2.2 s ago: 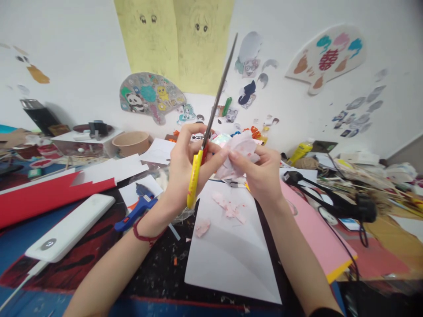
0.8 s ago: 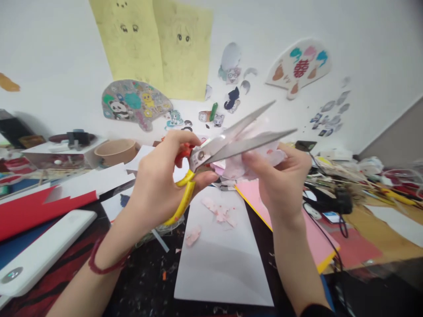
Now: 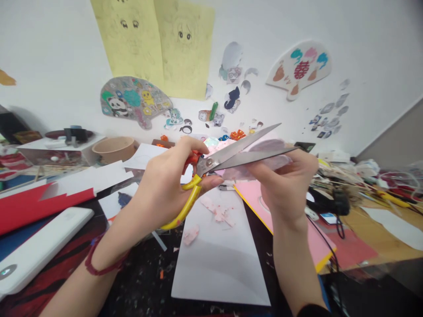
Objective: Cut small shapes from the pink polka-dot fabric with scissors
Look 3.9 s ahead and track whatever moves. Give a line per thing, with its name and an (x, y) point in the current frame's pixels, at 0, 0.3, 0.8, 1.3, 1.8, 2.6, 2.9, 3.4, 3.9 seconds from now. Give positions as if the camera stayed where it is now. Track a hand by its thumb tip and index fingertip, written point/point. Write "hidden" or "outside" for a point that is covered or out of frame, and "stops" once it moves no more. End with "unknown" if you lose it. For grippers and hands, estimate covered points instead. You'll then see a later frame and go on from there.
scissors with yellow and red handles: (208, 163) (210, 164) (210, 164) (212, 167) (213, 168) (215, 170) (214, 171) (201, 151) (193, 152)
small pink polka-dot fabric piece: (264, 157) (265, 157) (265, 156) (270, 157) (271, 159) (271, 162) (272, 163) (265, 158) (223, 170)
left hand: (217, 174)/(206, 157) (218, 175)/(207, 157) (217, 178)/(207, 160) (219, 178)/(208, 164) (222, 182)/(208, 165) (222, 187)/(207, 171) (221, 187)/(207, 173) (213, 166)/(205, 148) (219, 170)/(198, 145)
right hand: (246, 156)/(248, 158) (245, 155)/(250, 161) (246, 156)/(248, 157) (244, 159)/(252, 159) (246, 162)/(253, 161) (252, 164)/(259, 169) (254, 165)/(259, 168) (250, 161)/(277, 182) (216, 175)/(234, 187)

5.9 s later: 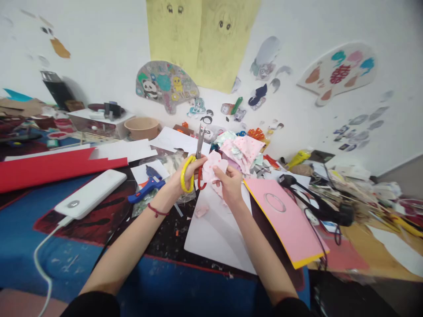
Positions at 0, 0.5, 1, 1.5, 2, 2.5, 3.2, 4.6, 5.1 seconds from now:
scissors with yellow and red handles: (198, 154) (196, 166) (193, 164) (190, 162) (194, 164) (197, 165) (195, 163) (209, 178) (210, 178)
small pink polka-dot fabric piece: (215, 167) (214, 174) (213, 171) (209, 172) (209, 176) (211, 176) (215, 173) (235, 174) (236, 174)
left hand: (211, 158)/(207, 162) (212, 172)/(201, 163) (210, 171)/(196, 160) (204, 164)/(194, 159) (209, 170)/(199, 163) (211, 173)/(201, 166) (209, 174)/(199, 162) (217, 189)/(210, 174) (216, 188)/(210, 175)
right hand: (214, 167)/(214, 168) (226, 166)/(221, 175) (219, 170)/(218, 177) (216, 174)/(216, 176) (214, 176)/(215, 178) (217, 175)/(218, 177) (221, 173)/(222, 177) (226, 174)/(227, 175) (225, 175)/(228, 175)

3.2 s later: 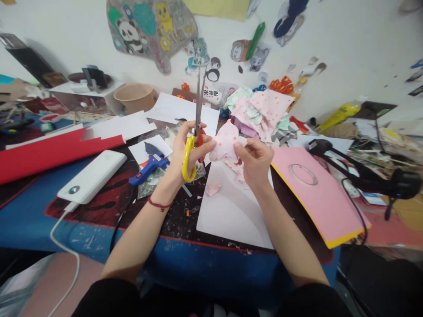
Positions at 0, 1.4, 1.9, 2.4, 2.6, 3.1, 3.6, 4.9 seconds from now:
scissors with yellow and red handles: (197, 132) (218, 150) stops
small pink polka-dot fabric piece: (226, 144) (257, 141) (258, 141) (258, 142) (257, 142) (259, 142) (260, 143) (251, 147)
left hand: (218, 145)/(203, 129) (230, 165)/(219, 145) (229, 164)/(219, 147) (230, 164)/(218, 147) (229, 164)/(216, 148) (229, 166)/(216, 149) (230, 166)/(215, 151) (229, 163)/(216, 149)
right hand: (234, 143)/(237, 148) (242, 143)/(243, 144) (241, 144)/(245, 145) (240, 146)/(245, 142) (240, 146)/(246, 141) (240, 147)/(247, 141) (242, 147)/(247, 142) (239, 149)/(244, 154)

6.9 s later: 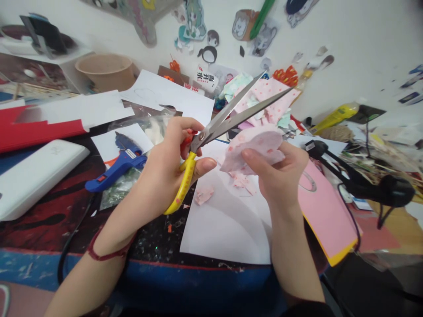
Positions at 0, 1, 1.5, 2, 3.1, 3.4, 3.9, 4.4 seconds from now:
scissors with yellow and red handles: (202, 138) (214, 150) (220, 153) (220, 154) (219, 156) (210, 143) (219, 156) (220, 157)
small pink polka-dot fabric piece: (254, 147) (265, 141) (268, 141) (269, 142) (267, 146) (259, 149) (268, 144) (267, 146)
left hand: (215, 163)/(202, 134) (232, 172)/(209, 133) (230, 169)/(215, 143) (231, 169)/(215, 145) (230, 174)/(213, 152) (225, 175)/(211, 134) (237, 175)/(215, 147) (237, 177)/(216, 149)
right hand: (243, 151)/(247, 153) (253, 144)/(258, 156) (250, 146)/(251, 148) (249, 149)/(251, 154) (249, 149)/(251, 154) (250, 146)/(249, 150) (252, 146)/(253, 153) (250, 148)/(251, 154)

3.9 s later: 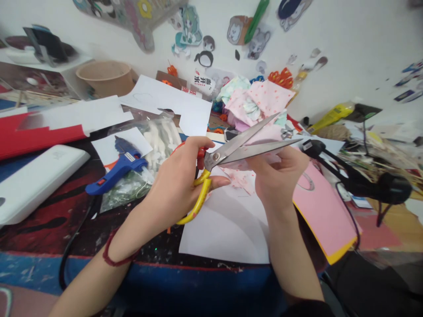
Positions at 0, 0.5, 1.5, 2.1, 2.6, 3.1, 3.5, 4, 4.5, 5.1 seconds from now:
scissors with yellow and red handles: (215, 158) (215, 158) (213, 159) (188, 139) (191, 137) (181, 136) (191, 61) hidden hidden (300, 247)
small pink polka-dot fabric piece: (260, 145) (260, 147) (257, 151) (232, 154) (224, 157) (223, 154) (266, 87) hidden hidden (351, 288)
left hand: (232, 175)/(211, 148) (232, 178)/(211, 151) (222, 178)/(205, 154) (216, 155)/(197, 135) (217, 145)/(194, 129) (209, 140)/(191, 131) (253, 79)/(207, 50) unknown
right hand: (246, 147)/(247, 154) (243, 149)/(244, 155) (242, 154)/(244, 157) (221, 162)/(226, 164) (215, 165)/(225, 172) unknown

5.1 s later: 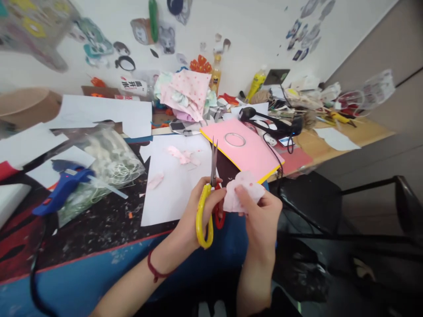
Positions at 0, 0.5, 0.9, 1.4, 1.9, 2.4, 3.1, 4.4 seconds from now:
scissors with yellow and red handles: (213, 181) (215, 179) (206, 175) (201, 178) (198, 179) (197, 181) hidden outside
small pink polka-dot fabric piece: (243, 191) (242, 186) (235, 184) (230, 185) (226, 183) (225, 184) (108, 87) outside
left hand: (229, 187)/(222, 182) (233, 183)/(223, 181) (228, 182)/(214, 175) (222, 184)/(207, 176) (219, 184)/(205, 176) (217, 186)/(204, 178) unknown
right hand: (236, 188)/(238, 193) (238, 183)/(239, 188) (247, 178)/(240, 193) (240, 178)/(239, 194) (242, 179)/(235, 180) (243, 178)/(240, 180) (143, 104)/(141, 104) outside

